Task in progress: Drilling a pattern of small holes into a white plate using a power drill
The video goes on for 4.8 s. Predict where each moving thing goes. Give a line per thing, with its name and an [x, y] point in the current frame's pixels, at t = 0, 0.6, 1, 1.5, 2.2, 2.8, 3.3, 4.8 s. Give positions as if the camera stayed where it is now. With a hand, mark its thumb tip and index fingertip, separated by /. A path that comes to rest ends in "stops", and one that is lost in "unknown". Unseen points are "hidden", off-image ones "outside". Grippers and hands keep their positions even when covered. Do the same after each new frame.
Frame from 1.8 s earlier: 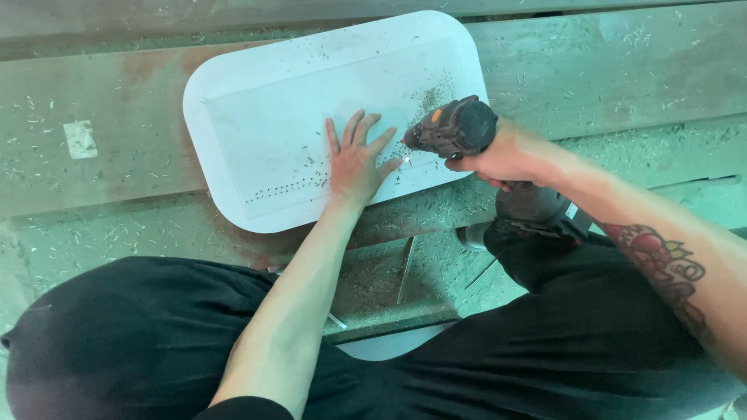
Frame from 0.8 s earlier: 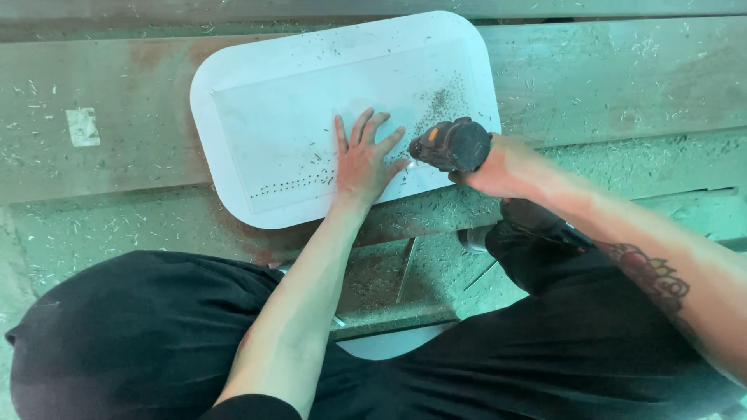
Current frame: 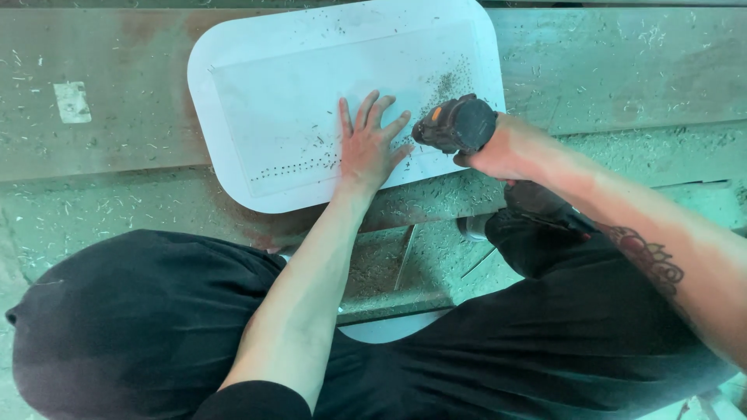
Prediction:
black cordless power drill: [490, 149] [493, 149] [493, 152] [498, 151] [517, 142] [504, 150] [498, 150] [495, 145]
right hand: [447, 156]/[466, 162] [447, 156]/[463, 161] [449, 156]/[463, 160] [462, 157]/[475, 160] [474, 145]/[492, 152] [467, 153]/[487, 161] [462, 153]/[482, 162] [453, 150]/[475, 162]

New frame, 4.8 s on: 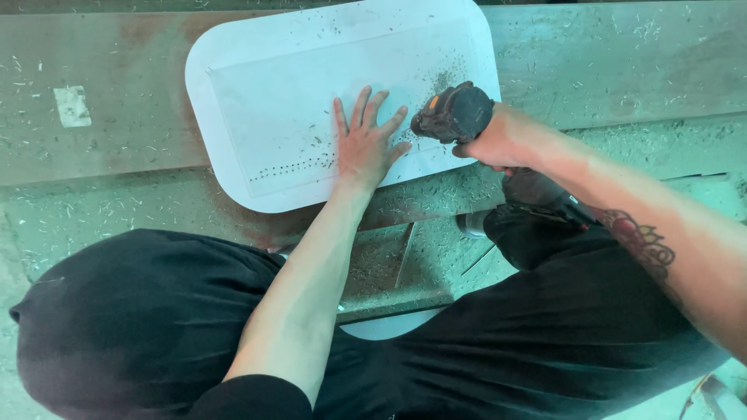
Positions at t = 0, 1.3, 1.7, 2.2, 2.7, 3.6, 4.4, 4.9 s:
black cordless power drill: [488, 140] [527, 127] [504, 137] [496, 140] [496, 141] [487, 133] stops
left hand: [408, 145]/[406, 112] [419, 149]/[388, 151] [409, 140]/[408, 111] stops
right hand: [446, 146]/[468, 157] [485, 129]/[492, 137] [464, 142]/[480, 148] [460, 143]/[478, 150] [457, 140]/[474, 149] [449, 138]/[467, 144] [451, 142]/[472, 149] [448, 144]/[469, 152]

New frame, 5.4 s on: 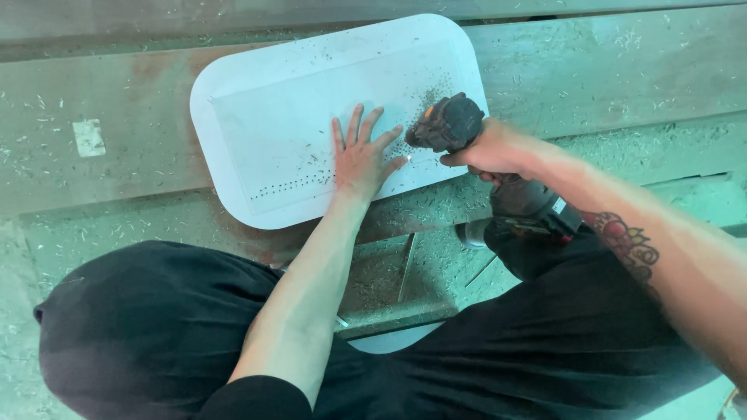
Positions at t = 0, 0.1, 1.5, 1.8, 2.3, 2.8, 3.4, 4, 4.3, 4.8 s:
black cordless power drill: [480, 152] [478, 153] [506, 138] [500, 145] [487, 151] [486, 152] [488, 152] [479, 145] stops
left hand: [406, 162]/[403, 131] [407, 161]/[403, 131] [422, 181]/[422, 146] [382, 140]/[374, 120] [401, 148]/[399, 123] [402, 147]/[400, 122] [403, 148]/[400, 123] [404, 149]/[401, 123] [406, 154]/[401, 123] [405, 156]/[402, 125]
right hand: [447, 159]/[467, 164] [444, 159]/[466, 165] [469, 141]/[485, 149] [462, 149]/[483, 158] [449, 154]/[469, 162] [449, 154]/[468, 162] [456, 153]/[470, 162] [441, 151]/[466, 161] [442, 145]/[468, 157] [450, 149]/[471, 160]

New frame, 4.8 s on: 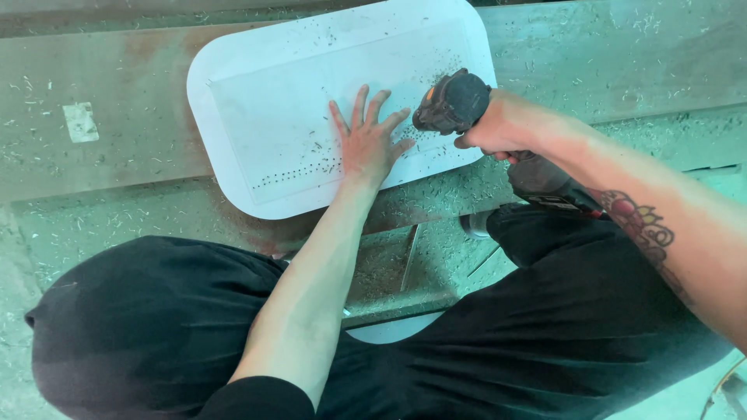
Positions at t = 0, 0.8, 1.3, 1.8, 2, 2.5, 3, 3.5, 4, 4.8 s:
black cordless power drill: [487, 129] [486, 128] [482, 136] [485, 138] [529, 123] [597, 103] [586, 108] [494, 123] [486, 129] [493, 132]
left hand: [411, 145]/[407, 113] [410, 145]/[407, 115] [411, 145]/[407, 114] [410, 145]/[408, 115] [411, 138]/[407, 110] [422, 131]/[406, 95] [431, 141]/[433, 103] [403, 130]/[394, 92] [402, 132]/[397, 98] [403, 131]/[399, 99]
right hand: [458, 139]/[480, 150] [459, 140]/[479, 148] [446, 144]/[465, 150] [453, 148]/[472, 147] [484, 125]/[496, 126] [545, 99]/[553, 112] [538, 96]/[557, 114] [447, 126]/[482, 141] [450, 132]/[467, 140] [455, 132]/[468, 144]

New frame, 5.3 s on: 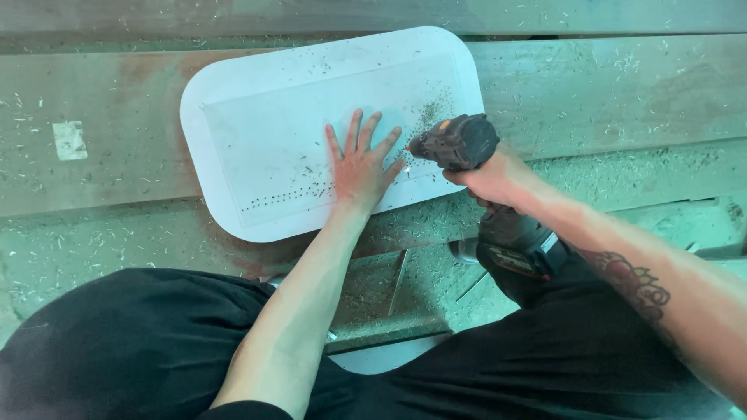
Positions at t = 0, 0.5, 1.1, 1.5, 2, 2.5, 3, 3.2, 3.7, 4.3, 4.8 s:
black cordless power drill: [486, 174] [476, 179] [477, 172] [479, 168] [483, 173] [537, 146] [500, 166] [494, 166] stops
left hand: [404, 161]/[400, 130] [402, 161]/[399, 132] [403, 162]/[399, 132] [402, 162]/[400, 130] [403, 164]/[401, 132] [420, 185]/[406, 171] [405, 162]/[396, 141] [407, 163]/[401, 133] stops
right hand: [445, 164]/[457, 170] [438, 171]/[450, 176] [439, 171]/[452, 175] [440, 173]/[454, 176] [443, 178]/[458, 179] [488, 136]/[496, 146] [466, 165]/[478, 172] [459, 164]/[469, 171] [455, 168]/[469, 174] [456, 162]/[472, 171] [451, 162]/[468, 173]

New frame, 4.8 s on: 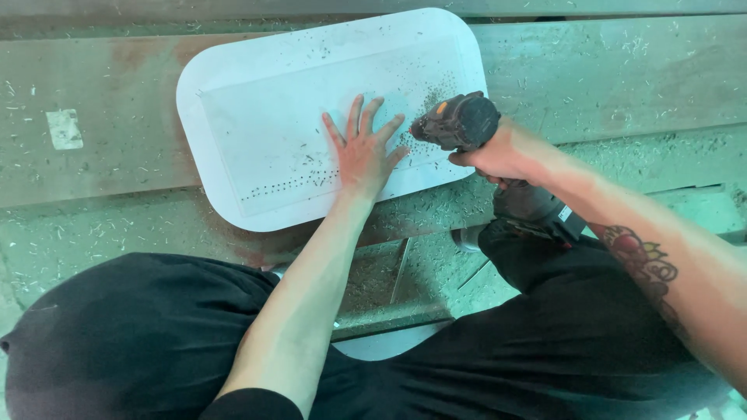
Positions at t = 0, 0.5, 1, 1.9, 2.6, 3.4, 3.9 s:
black cordless power drill: [490, 152] [486, 148] [481, 148] [483, 144] [490, 140] [606, 106] [608, 122]
left hand: [407, 150]/[404, 119] [406, 151]/[403, 119] [404, 152]/[402, 119] [403, 150]/[401, 118] [402, 146]/[398, 115] [378, 94]/[343, 48] [318, 47]/[299, 41]
right hand: [451, 149]/[470, 160] [441, 149]/[462, 160] [439, 150]/[458, 159] [442, 150]/[459, 157] [456, 145]/[471, 149] [552, 100]/[560, 111] [562, 101]/[581, 121]

